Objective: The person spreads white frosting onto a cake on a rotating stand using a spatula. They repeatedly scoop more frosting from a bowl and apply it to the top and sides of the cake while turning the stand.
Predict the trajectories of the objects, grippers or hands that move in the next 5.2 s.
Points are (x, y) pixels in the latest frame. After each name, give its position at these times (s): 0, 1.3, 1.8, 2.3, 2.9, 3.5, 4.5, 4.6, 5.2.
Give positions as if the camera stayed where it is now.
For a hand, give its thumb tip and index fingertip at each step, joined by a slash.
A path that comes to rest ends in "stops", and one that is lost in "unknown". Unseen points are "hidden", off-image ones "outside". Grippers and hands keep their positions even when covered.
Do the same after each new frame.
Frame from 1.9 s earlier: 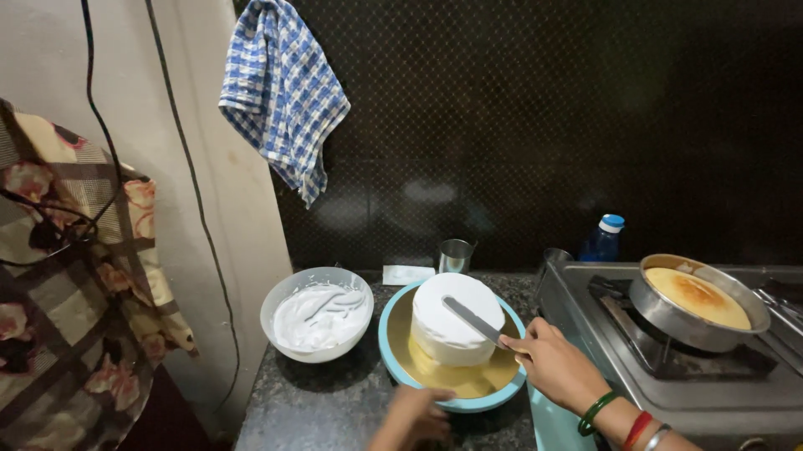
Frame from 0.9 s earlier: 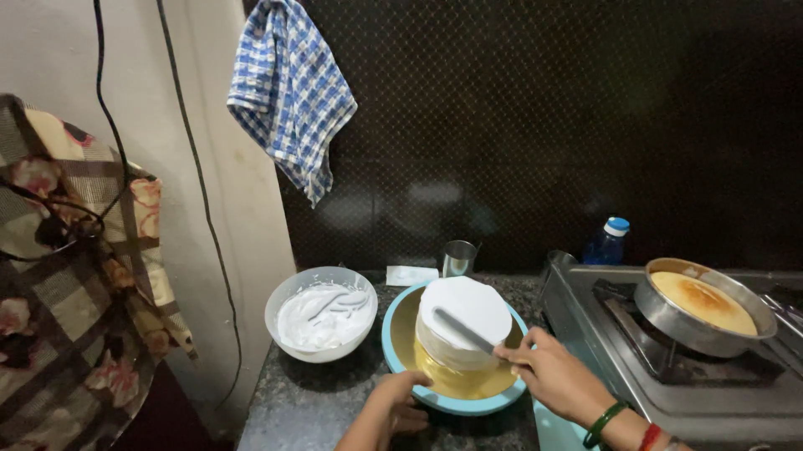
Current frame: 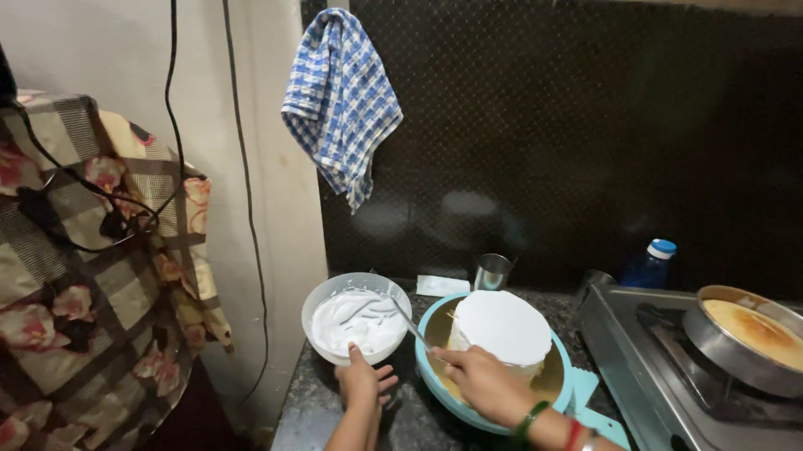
metal icing spatula with black handle: (428, 346) (459, 332) (449, 300) (430, 272) (438, 277) (478, 292) (463, 298) (465, 299) (463, 321)
translucent bowl of white frosting: (356, 319) (362, 320) (365, 316) stops
left hand: (353, 343)/(358, 361) (355, 349)/(350, 354) (359, 347)/(348, 347) (352, 333)/(332, 312) (348, 338)/(336, 334) (432, 371)/(435, 368) (442, 374)/(439, 377) (441, 375)/(437, 377) (434, 368)/(431, 375)
right hand: (448, 369)/(436, 351) (497, 334)/(469, 332) (466, 293)/(454, 294) (437, 268)/(432, 269) (444, 270)/(439, 277) (487, 291)/(480, 303) (467, 295)/(482, 288) (463, 299)/(482, 296) (484, 339)/(499, 324)

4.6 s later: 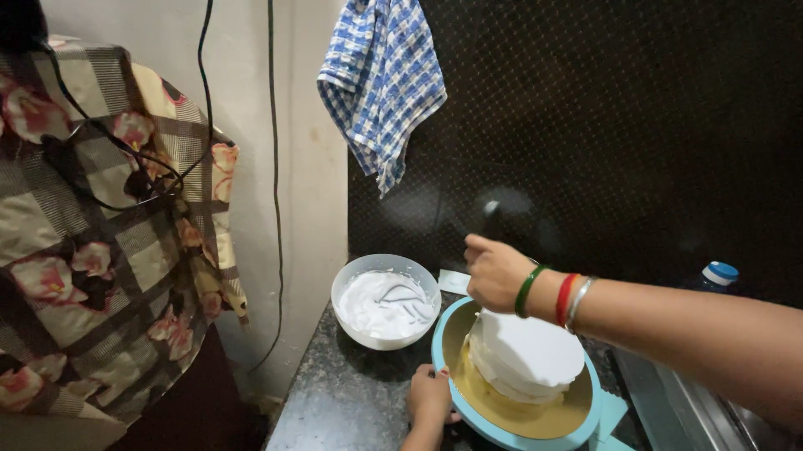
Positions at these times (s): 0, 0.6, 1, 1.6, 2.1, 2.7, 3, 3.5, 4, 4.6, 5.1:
metal icing spatula with black handle: (484, 296) (481, 318) (494, 299) (444, 260) (472, 271) (477, 305) (480, 315) (482, 316) (486, 319) (483, 309) (467, 273)
light blue turntable with white frosted cake: (517, 372) (519, 373) (527, 364) (543, 368) (543, 368) (517, 370) (519, 369) (521, 369) (521, 370) (520, 371) (534, 366)
translucent bowl of white frosting: (385, 301) (385, 301) (385, 301) (402, 307) (381, 298) stops
left hand: (447, 369)/(443, 370) (441, 361)/(437, 368) (435, 367)/(438, 366) (371, 327)/(348, 308) (373, 350)/(385, 366) (453, 375)/(448, 379) (455, 373)/(448, 377) (457, 370)/(453, 377) (457, 368)/(454, 375) (446, 360)/(446, 367) (377, 354)/(365, 355)
right hand: (483, 296)/(503, 295) (501, 340)/(518, 326) (504, 309)/(513, 305) (451, 254)/(455, 260) (480, 263)/(468, 270) (493, 322)/(506, 305) (498, 330)/(514, 317) (496, 330)/(518, 321) (500, 335)/(519, 319) (506, 324)/(511, 301) (468, 269)/(480, 275)

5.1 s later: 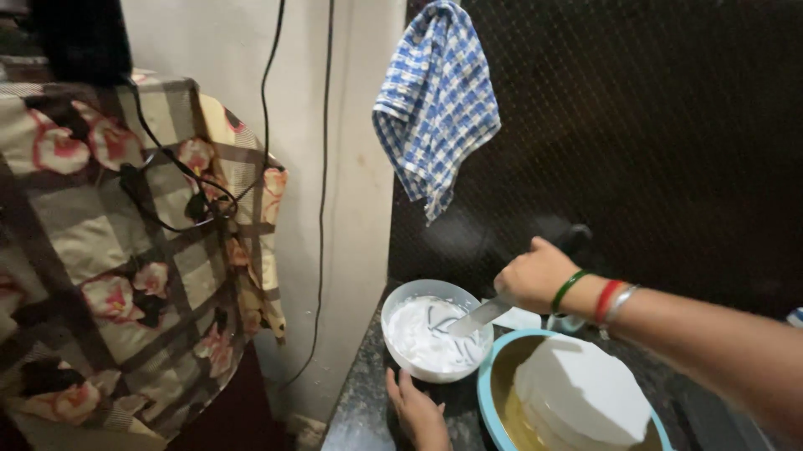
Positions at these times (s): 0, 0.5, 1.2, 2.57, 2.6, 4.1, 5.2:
metal icing spatula with black handle: (506, 299) (480, 295) (523, 307) (511, 339) (512, 333) (528, 310) (509, 283)
light blue turntable with white frosted cake: (575, 405) (575, 405) (559, 400) stops
translucent bowl of white frosting: (437, 331) (440, 335) (420, 307) stops
left hand: (408, 378)/(395, 377) (403, 351)/(386, 333) (483, 405)/(479, 405) (485, 395)/(480, 399) (486, 396)/(480, 399) (457, 382)/(426, 382) (451, 387)/(440, 394)
right hand: (507, 295)/(519, 303) (484, 287)/(479, 293) (539, 301)/(528, 310) (533, 350)/(542, 331) (533, 345)/(543, 326) (540, 306)/(542, 306) (511, 277)/(501, 284)

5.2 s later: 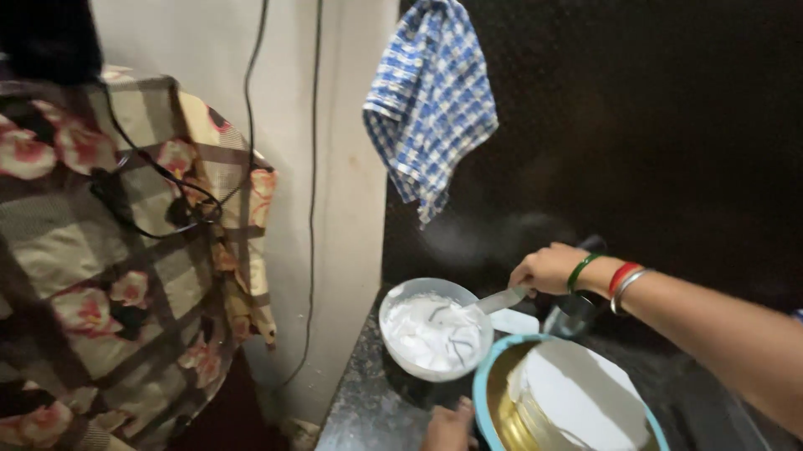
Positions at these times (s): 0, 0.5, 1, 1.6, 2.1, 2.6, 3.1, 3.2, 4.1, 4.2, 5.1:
metal icing spatula with black handle: (521, 292) (525, 339) (516, 356) (521, 329) (519, 334) (526, 349) (524, 347) (524, 339) (524, 308) (512, 290) (501, 297)
left hand: (457, 398)/(445, 405) (486, 409)/(464, 387) (488, 404)/(468, 384) (492, 404)/(474, 386) (493, 405)/(479, 390) (486, 392)/(471, 386) (484, 386)/(470, 382) (485, 391)/(471, 383) (470, 368)/(424, 370) (444, 359)/(398, 363) (399, 357)/(376, 353)
right hand: (524, 285)/(512, 293) (536, 353)/(551, 341) (548, 378)/(554, 356) (532, 338)/(547, 323) (537, 345)/(544, 322) (554, 366)/(549, 341) (547, 359)/(551, 333) (544, 354)/(548, 330) (541, 306)/(534, 305) (526, 288)/(518, 285) (507, 295)/(505, 307)

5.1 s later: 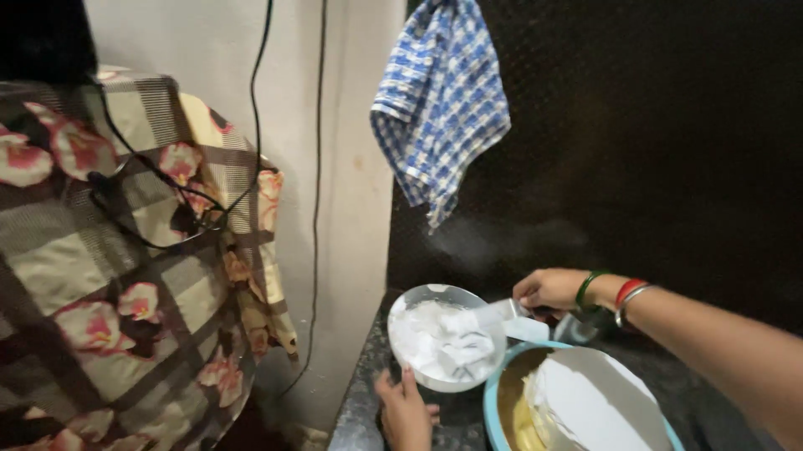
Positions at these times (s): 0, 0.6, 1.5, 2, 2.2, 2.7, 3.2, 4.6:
metal icing spatula with black handle: (518, 306) (551, 357) (533, 369) (543, 364) (536, 361) (532, 291) (507, 296) (522, 360)
light blue turntable with white frosted cake: (583, 413) (578, 429) (581, 429) (584, 433) (582, 430) (593, 415) (593, 415) (563, 420)
translucent bowl of white frosting: (447, 337) (447, 337) (447, 337) (447, 337) (447, 337) (447, 337) (453, 336) (433, 323)
left hand: (412, 368)/(387, 363) (504, 427)/(493, 421) (509, 420)/(492, 418) (507, 420)/(496, 420) (508, 417)/(495, 418) (460, 377)/(411, 382) (417, 358)/(392, 330) (495, 411)/(484, 407)
right hand: (524, 303)/(522, 315) (565, 365)/(586, 360) (554, 391)/(575, 368) (554, 387)/(574, 371) (560, 372)/(567, 351) (541, 286)/(545, 290) (510, 291)/(516, 294) (541, 374)/(559, 350)

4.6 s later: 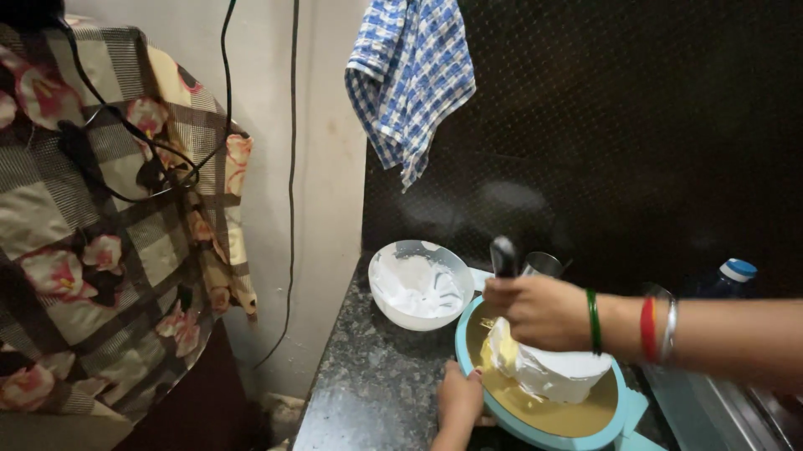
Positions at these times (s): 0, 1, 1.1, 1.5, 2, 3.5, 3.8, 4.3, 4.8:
metal icing spatula with black handle: (506, 318) (521, 324) (516, 317) (523, 328) (507, 276) (487, 269) (501, 259) (479, 271) (492, 280)
light blue turntable with white frosted cake: (542, 372) (542, 373) (543, 372) (542, 376) (546, 354) stops
left hand: (478, 370)/(468, 367) (473, 357)/(465, 367) (473, 358)/(465, 371) (466, 356)/(457, 366) (426, 329)/(383, 335) (396, 308)/(372, 286) (392, 311)/(369, 290) (398, 310)/(375, 284) (395, 322)/(370, 307)
right hand: (523, 330)/(540, 308) (538, 340)/(551, 321) (536, 325)/(537, 302) (542, 338)/(539, 311) (523, 269)/(515, 273) (495, 260)/(489, 270) (505, 251)/(498, 259) (488, 261)/(481, 273) (505, 270)/(496, 281)

